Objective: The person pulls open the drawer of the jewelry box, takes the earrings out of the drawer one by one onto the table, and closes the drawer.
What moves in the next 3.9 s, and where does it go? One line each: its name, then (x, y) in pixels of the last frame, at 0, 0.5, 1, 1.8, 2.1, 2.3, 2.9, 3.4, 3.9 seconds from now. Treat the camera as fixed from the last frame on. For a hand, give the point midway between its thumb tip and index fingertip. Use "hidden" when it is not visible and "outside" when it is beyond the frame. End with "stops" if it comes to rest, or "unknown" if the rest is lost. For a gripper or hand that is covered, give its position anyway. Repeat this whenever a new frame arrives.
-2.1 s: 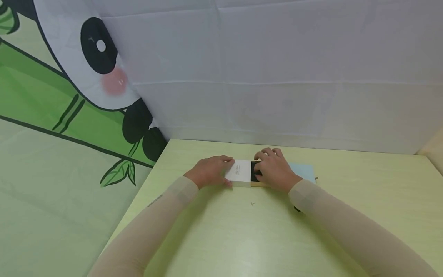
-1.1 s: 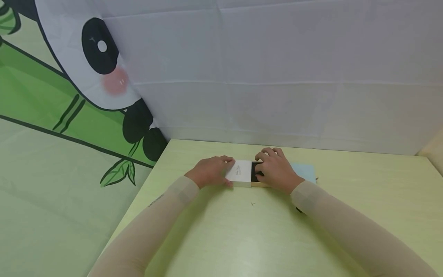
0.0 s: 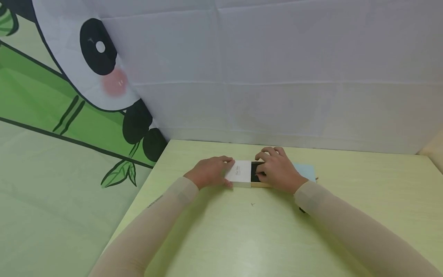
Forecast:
small stud earring: (257, 175) (258, 176) (259, 182) (259, 192) (260, 196) (261, 198) (261, 201) stops
right hand: (252, 174) (255, 175) (254, 182) (253, 190) (256, 193) (257, 196) (259, 200) (258, 199) (260, 194)

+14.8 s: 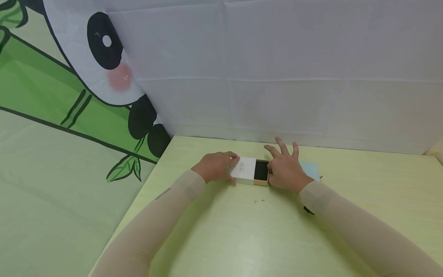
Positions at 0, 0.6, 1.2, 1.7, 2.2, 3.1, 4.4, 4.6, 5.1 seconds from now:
right hand: (266, 175) (265, 175) (264, 173) (264, 171) (264, 171) (261, 173) (261, 171) stops

